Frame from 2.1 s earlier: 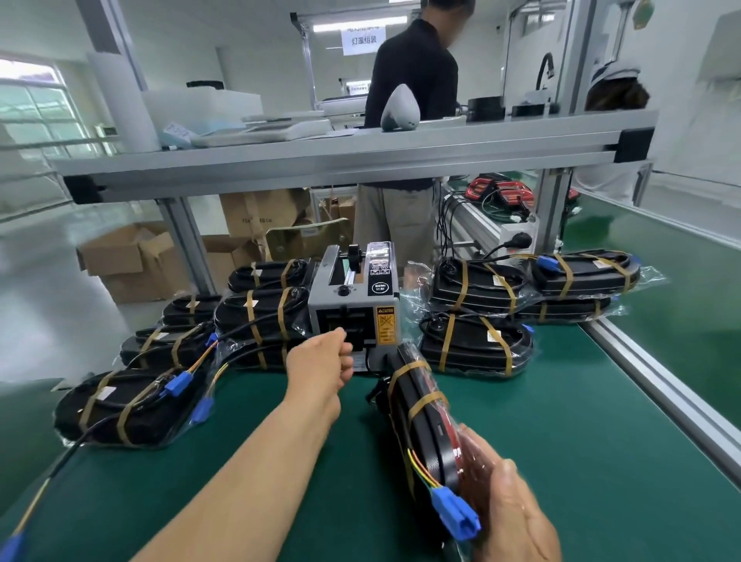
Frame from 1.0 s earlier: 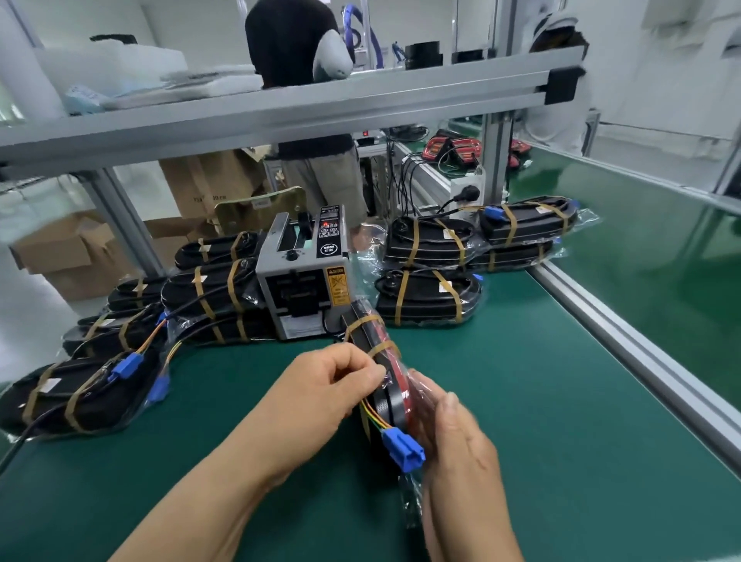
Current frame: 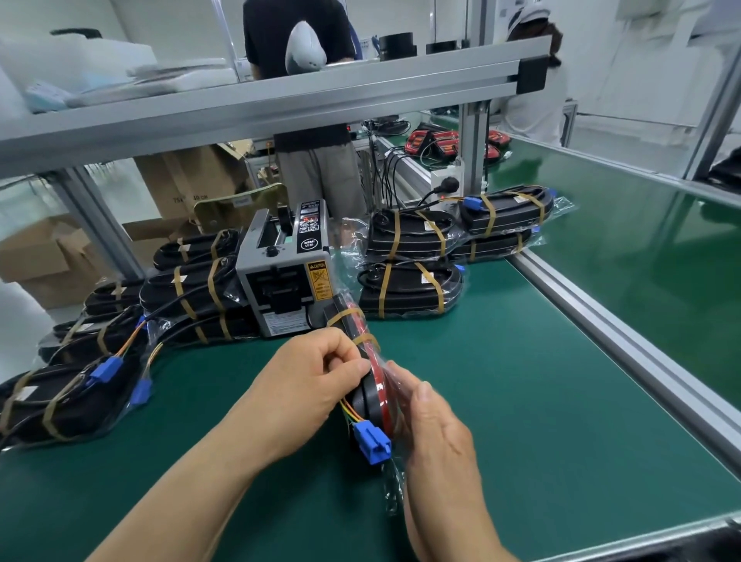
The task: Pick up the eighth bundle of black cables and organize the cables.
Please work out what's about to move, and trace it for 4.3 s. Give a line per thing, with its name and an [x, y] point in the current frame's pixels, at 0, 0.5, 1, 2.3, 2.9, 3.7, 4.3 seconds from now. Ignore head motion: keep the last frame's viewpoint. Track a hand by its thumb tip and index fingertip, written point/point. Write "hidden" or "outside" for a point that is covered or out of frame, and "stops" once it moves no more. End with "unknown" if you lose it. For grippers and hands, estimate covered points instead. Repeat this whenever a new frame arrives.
left hand: [365, 360]/[360, 374] [363, 363]/[353, 369] [361, 346]/[340, 365] [347, 284]/[347, 285] [259, 298]/[268, 302] [288, 282]/[283, 286] [329, 303]/[322, 310]
right hand: [413, 388]/[377, 364] [407, 389]/[375, 366] [404, 385]/[371, 362] [320, 344]/[339, 295] [313, 339]/[338, 265] [318, 336]/[342, 268] [318, 341]/[342, 324]

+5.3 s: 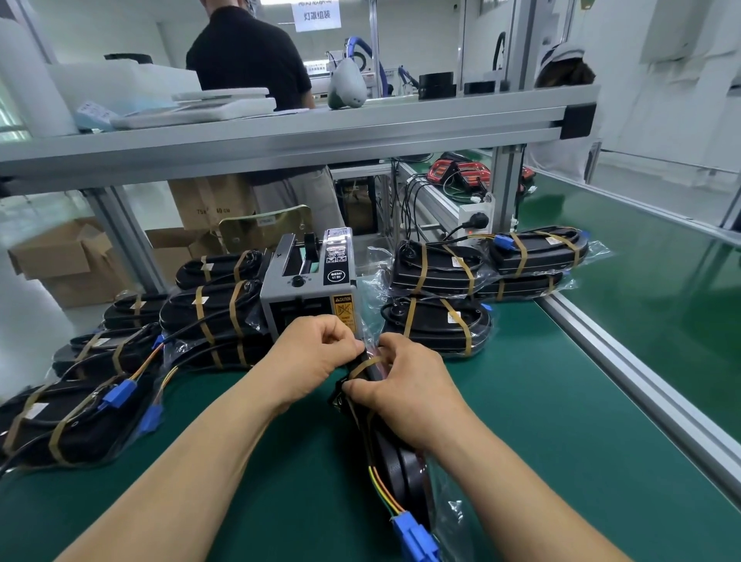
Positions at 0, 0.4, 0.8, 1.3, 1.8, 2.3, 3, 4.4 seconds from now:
black cable bundle with tan bands and blue connector: [387, 438] [389, 437] [387, 437] [374, 406] [403, 419] [396, 410] [397, 410] [382, 423]
left hand: [364, 344]/[353, 351] [365, 335]/[366, 347] [364, 347]/[362, 347] [353, 328]/[364, 329] [395, 416]/[416, 405] [288, 325]/[295, 329] [307, 309]/[303, 314] [376, 360]/[373, 369]
right hand: [343, 384]/[370, 363] [345, 382]/[363, 360] [344, 383]/[364, 373] [357, 393]/[362, 327] [407, 348]/[400, 351] [434, 348]/[411, 321] [443, 349]/[413, 322] [432, 364]/[388, 343]

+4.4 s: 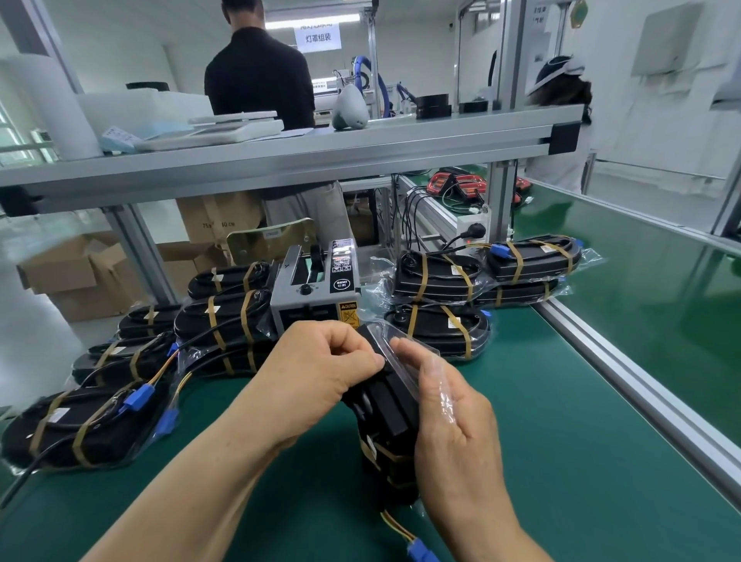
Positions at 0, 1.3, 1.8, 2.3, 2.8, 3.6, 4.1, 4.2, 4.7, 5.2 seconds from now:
black cable bundle with tan bands and blue connector: [388, 414] [390, 416] [387, 417] [364, 389] [387, 431] [362, 418] [368, 416] [368, 417] [370, 422] [371, 429]
left hand: [382, 359]/[379, 366] [379, 354]/[374, 358] [393, 384]/[360, 350] [381, 381]/[384, 321] [393, 443]/[399, 365] [301, 343]/[311, 344] [310, 320]/[314, 327] [310, 321]/[313, 324] [382, 386]/[376, 400] [388, 407]/[376, 417]
right hand: [432, 359]/[392, 341] [432, 365]/[394, 343] [424, 368]/[391, 350] [385, 390]/[381, 341] [387, 407]/[397, 369] [387, 425]/[384, 395] [395, 422]/[392, 396] [394, 423]/[391, 396] [381, 423]/[384, 398] [402, 422]/[381, 394]

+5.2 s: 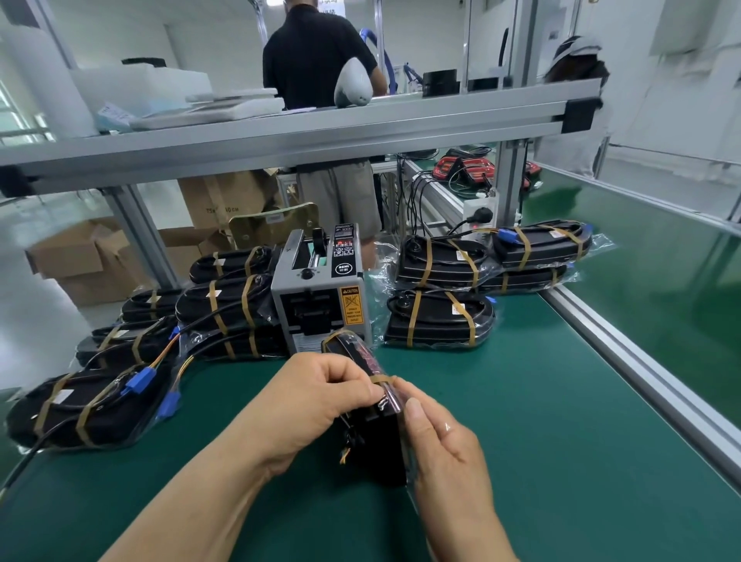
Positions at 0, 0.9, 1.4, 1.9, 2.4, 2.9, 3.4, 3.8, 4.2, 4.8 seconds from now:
left hand: [388, 392]/[376, 402] [383, 381]/[370, 376] [383, 406]/[365, 387] [381, 412]/[359, 386] [326, 326]/[326, 338] [311, 305]/[311, 306] [342, 324]/[333, 333] [352, 331]/[346, 338] [350, 333]/[342, 340] [350, 330]/[340, 335]
right hand: [402, 408]/[381, 380] [398, 407]/[381, 379] [399, 384]/[387, 363] [342, 338]/[354, 339] [365, 316]/[373, 326] [364, 316]/[369, 326] [362, 320]/[371, 335] stops

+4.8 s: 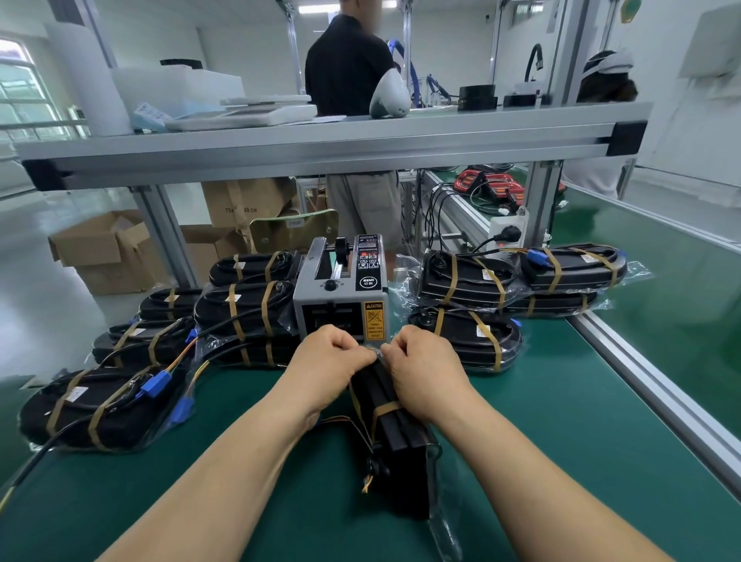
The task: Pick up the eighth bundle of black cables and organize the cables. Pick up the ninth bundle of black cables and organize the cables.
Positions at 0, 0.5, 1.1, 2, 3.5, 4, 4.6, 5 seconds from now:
black cable bundle with tan bands and blue connector: [393, 431] [398, 430] [415, 420] [227, 344] [188, 302] [176, 298] [161, 292] [161, 292]
left hand: [374, 349]/[363, 353] [387, 360]/[372, 346] [319, 372]/[323, 364] [84, 339]/[129, 351] [124, 300]/[118, 304] [128, 273]/[128, 299] [468, 307]/[446, 282] [450, 329]/[407, 312]
right hand: [383, 338]/[391, 353] [390, 338]/[399, 356] [394, 347]/[400, 374] [206, 367]/[243, 353] [141, 309]/[169, 299] [165, 313]/[185, 289] [500, 322]/[516, 298] [488, 325]/[526, 342]

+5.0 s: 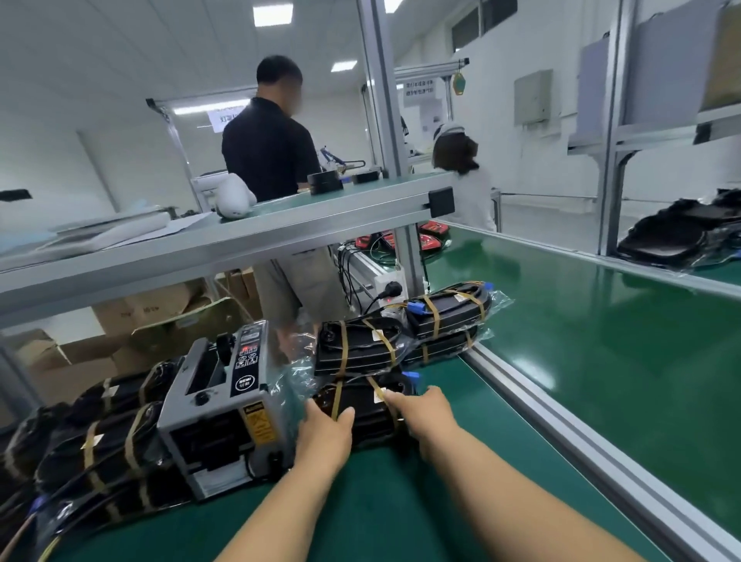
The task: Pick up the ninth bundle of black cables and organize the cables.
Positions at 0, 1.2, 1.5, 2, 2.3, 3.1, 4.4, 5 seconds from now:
black cable bundle with tan bands and blue connector: [366, 408] outside outside [321, 547] outside [379, 512] [376, 521] [370, 522]
left hand: [346, 404]/[303, 396] [257, 513]/[263, 464] [247, 486]/[248, 481] outside outside [210, 436]/[211, 447] [202, 436]/[202, 443] [193, 449]/[189, 455]
right hand: [379, 390]/[423, 393] outside/[278, 522] outside/[235, 550] outside/[305, 460] unknown

